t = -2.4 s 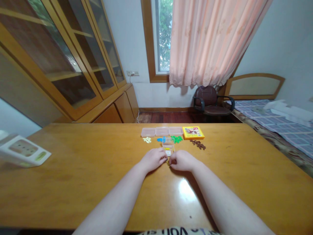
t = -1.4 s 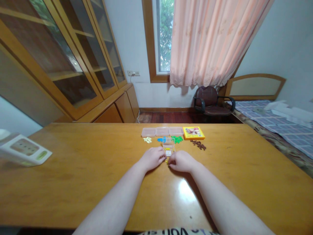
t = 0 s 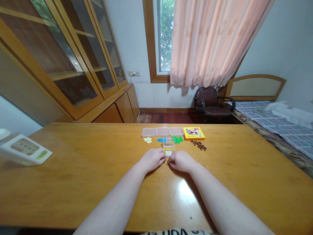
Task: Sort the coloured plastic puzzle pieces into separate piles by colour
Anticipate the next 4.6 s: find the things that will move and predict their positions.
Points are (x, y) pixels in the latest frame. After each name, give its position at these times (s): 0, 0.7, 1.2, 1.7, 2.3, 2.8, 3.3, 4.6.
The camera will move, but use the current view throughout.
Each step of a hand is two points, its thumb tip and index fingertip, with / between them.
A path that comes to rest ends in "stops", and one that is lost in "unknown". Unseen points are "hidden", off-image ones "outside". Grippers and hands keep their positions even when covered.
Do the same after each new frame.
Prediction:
small clear plastic box with label: (169, 151) (169, 151) (169, 151) (168, 152) (168, 153) (130, 143) (130, 137) (130, 137)
left hand: (165, 159)/(164, 161) (165, 161)/(165, 161) (166, 156)/(162, 137) (166, 158)/(169, 147) (168, 162)/(170, 154) (141, 147)/(130, 145) (150, 144)/(148, 135) (151, 136)/(148, 128)
right hand: (171, 163)/(169, 164) (176, 147)/(174, 146) (175, 145)/(176, 138) (173, 148)/(170, 151) (170, 151)/(167, 153) (174, 147)/(171, 150) (174, 148)/(171, 150) (175, 146)/(172, 144)

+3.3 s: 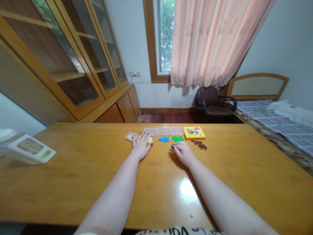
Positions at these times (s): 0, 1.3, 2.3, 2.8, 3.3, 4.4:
clear pinkish hinged plastic box: (150, 131) (151, 130) (168, 150) (168, 150) (168, 150) (177, 157)
left hand: (151, 144)/(149, 135) (152, 135)/(149, 127) (168, 146)/(168, 147) (167, 146)/(167, 148) (167, 145)/(166, 149) (174, 162)/(170, 140)

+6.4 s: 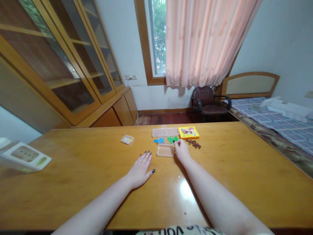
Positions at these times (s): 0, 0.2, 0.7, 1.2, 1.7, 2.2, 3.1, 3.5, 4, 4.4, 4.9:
left hand: (153, 169)/(153, 155) (166, 185)/(165, 164) (171, 170)/(173, 154) (162, 156)/(163, 155) (164, 161)/(164, 160) (163, 158)/(162, 159) (151, 161)/(151, 161) (149, 158)/(150, 160) (159, 152)/(162, 150) (158, 154)/(161, 152) (159, 154)/(162, 153)
right hand: (175, 142)/(175, 144) (174, 144)/(174, 142) (173, 145)/(172, 141) (173, 147)/(172, 144) (174, 143)/(174, 145) (173, 143)/(173, 145) (169, 160)/(164, 160) (170, 160)/(167, 161) (169, 159)/(167, 160) (168, 159)/(169, 160) (169, 151)/(168, 151)

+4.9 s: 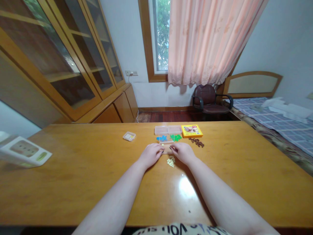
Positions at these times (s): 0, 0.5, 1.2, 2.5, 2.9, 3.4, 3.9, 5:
left hand: (162, 151)/(165, 151) (166, 162)/(169, 162) (164, 160)/(165, 160) (164, 160)/(163, 160) (162, 159)/(162, 158) (162, 158)/(162, 159) (162, 149)/(163, 148) (176, 172)/(179, 160)
right hand: (172, 149)/(171, 149) (173, 155)/(172, 155) (172, 157)/(171, 158) (174, 156)/(174, 158) (173, 157)/(173, 158) (171, 153)/(170, 154) (168, 159)/(170, 161) (176, 142)/(175, 144)

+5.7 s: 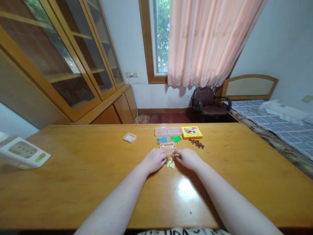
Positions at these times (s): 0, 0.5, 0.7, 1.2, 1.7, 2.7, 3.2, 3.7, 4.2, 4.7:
right hand: (177, 156)/(174, 154) (176, 158)/(177, 161) (176, 158)/(177, 160) (178, 150)/(176, 148) (174, 159)/(169, 159) (177, 150)/(174, 150) (174, 161)/(170, 161) (172, 163)/(170, 164) (174, 162)/(173, 163) (174, 160)/(173, 162)

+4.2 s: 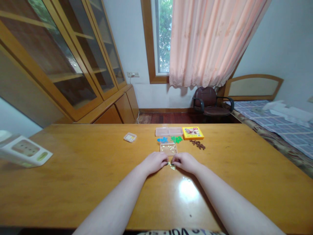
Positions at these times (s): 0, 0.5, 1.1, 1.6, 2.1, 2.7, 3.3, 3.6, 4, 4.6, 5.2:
left hand: (166, 163)/(167, 163) (166, 162)/(167, 162) (165, 153)/(168, 150) (167, 162)/(169, 161) (167, 163)/(169, 163) (167, 162)/(167, 162) (163, 152)/(165, 150) (168, 164)/(169, 164) (168, 163)/(168, 163) stops
right hand: (174, 163)/(173, 164) (174, 162)/(173, 163) (176, 152)/(175, 153) (179, 153)/(176, 152) (179, 163)/(171, 163) (176, 161)/(174, 162) (175, 160)/(175, 162) (177, 159)/(175, 159) (176, 160)/(175, 161) (177, 160)/(175, 161) (179, 151)/(177, 150)

